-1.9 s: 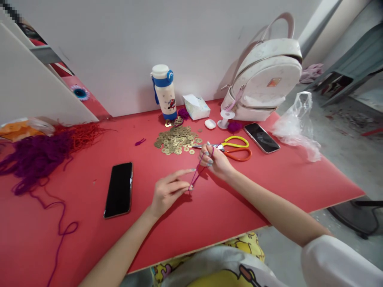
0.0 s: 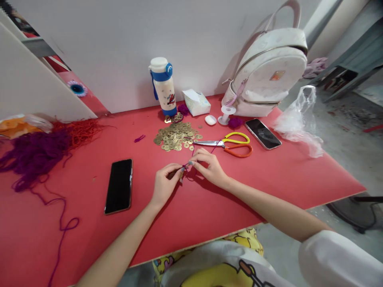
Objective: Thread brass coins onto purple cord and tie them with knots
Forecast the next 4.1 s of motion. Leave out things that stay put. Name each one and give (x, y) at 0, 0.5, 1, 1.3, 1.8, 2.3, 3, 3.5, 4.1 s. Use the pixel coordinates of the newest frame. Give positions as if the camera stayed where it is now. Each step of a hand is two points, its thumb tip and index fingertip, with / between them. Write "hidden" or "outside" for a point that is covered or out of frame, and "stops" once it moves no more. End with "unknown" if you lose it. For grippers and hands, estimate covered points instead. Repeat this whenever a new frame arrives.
right hand: (191, 160)/(189, 167) (187, 166)/(185, 167) (188, 166)/(186, 169) (187, 168)/(186, 170) (187, 167)/(189, 170) (187, 166)/(186, 165) (227, 123)/(223, 130) (186, 169)/(187, 166) (188, 167)/(182, 168)

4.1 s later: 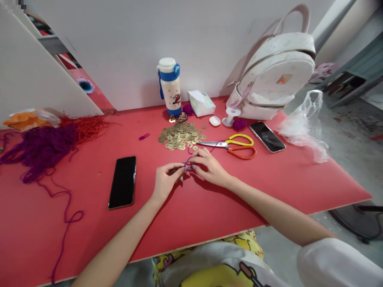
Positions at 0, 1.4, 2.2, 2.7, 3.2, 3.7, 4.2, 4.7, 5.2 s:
purple cord with threaded brass coins: (189, 165) (186, 162) (190, 165) (191, 169) (185, 165) (191, 169) (190, 175) (195, 171) (190, 165)
left hand: (187, 168)/(186, 167) (185, 166)/(185, 170) (191, 176)/(192, 178) (185, 171)/(187, 173) (174, 160)/(172, 166) (191, 176)/(190, 179) (185, 171)/(185, 176) (188, 173)/(188, 177) (181, 167)/(177, 171)
right hand: (191, 166)/(186, 167) (187, 172)/(187, 170) (191, 167)/(191, 172) (193, 163)/(194, 170) (193, 173)/(190, 177) (194, 167)/(191, 170) (189, 173)/(188, 176) (204, 149)/(207, 162) (216, 133)/(211, 137)

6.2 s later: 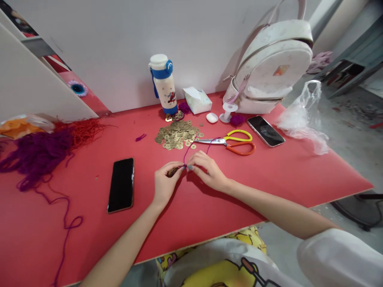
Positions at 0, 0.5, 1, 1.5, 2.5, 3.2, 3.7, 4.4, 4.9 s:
purple cord with threaded brass coins: (186, 163) (188, 165) (189, 166) (189, 171) (192, 171) (191, 169) stops
right hand: (190, 166)/(189, 172) (193, 161)/(189, 165) (192, 163)/(190, 169) (190, 163)/(188, 165) (190, 163)/(191, 165) (201, 160)/(206, 170) (201, 149)/(200, 141) (189, 173)/(185, 171) (194, 159)/(194, 171)

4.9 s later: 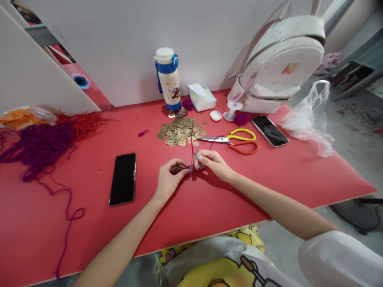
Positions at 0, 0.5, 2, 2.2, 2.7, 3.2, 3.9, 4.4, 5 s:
purple cord with threaded brass coins: (192, 163) (193, 163) (193, 173) (192, 170) (188, 170) (201, 164) (185, 166) (189, 164) (191, 162)
left hand: (190, 169)/(187, 167) (192, 172)/(192, 169) (191, 178)/(193, 182) (187, 174)/(189, 176) (185, 165)/(187, 168) (193, 173)/(194, 177) (181, 162)/(180, 162) (186, 166)/(187, 168) (187, 166)/(190, 165)
right hand: (197, 155)/(197, 167) (201, 154)/(201, 166) (192, 162)/(193, 171) (189, 167)/(191, 177) (187, 177)/(186, 166) (208, 137)/(204, 149) (189, 168)/(184, 165) (190, 172)/(186, 176) (196, 156)/(191, 161)

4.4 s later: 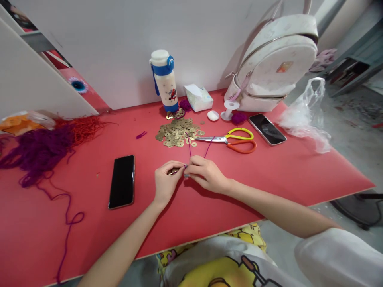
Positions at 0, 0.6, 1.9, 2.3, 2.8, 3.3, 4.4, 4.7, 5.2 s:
right hand: (188, 173)/(185, 177) (194, 156)/(189, 162) (188, 168)/(190, 168) (188, 167)/(191, 167) (189, 165)/(189, 165) (210, 139)/(212, 147) (188, 171)/(184, 171) (186, 175)/(186, 179) (188, 173)/(188, 176)

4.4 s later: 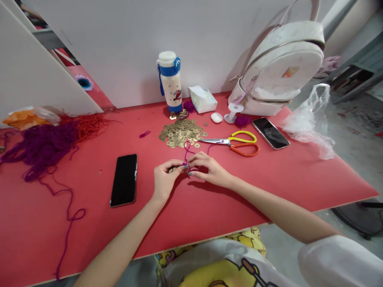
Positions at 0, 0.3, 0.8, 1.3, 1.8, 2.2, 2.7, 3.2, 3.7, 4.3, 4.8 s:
purple cord with threaded brass coins: (187, 163) (188, 164) (190, 165) (194, 165) (195, 163) (190, 163) (189, 167) (191, 170) (195, 169) (198, 165) (187, 167)
left hand: (185, 166)/(185, 165) (188, 169)/(188, 169) (193, 172)/(190, 173) (192, 172)/(189, 168) (190, 170)/(191, 169) (186, 165)/(187, 167) (185, 165)/(184, 171) (189, 174)/(192, 175) (189, 169)/(191, 172) (192, 173)/(193, 177) (180, 162)/(181, 164)
right hand: (190, 172)/(186, 171) (189, 175)/(188, 179) (190, 173)/(191, 176) (198, 157)/(195, 166) (204, 147)/(200, 153) (187, 174)/(189, 173) (192, 169)/(189, 169) (190, 168)/(190, 172) (195, 164)/(195, 162) (210, 139)/(206, 131) (190, 173)/(184, 167)

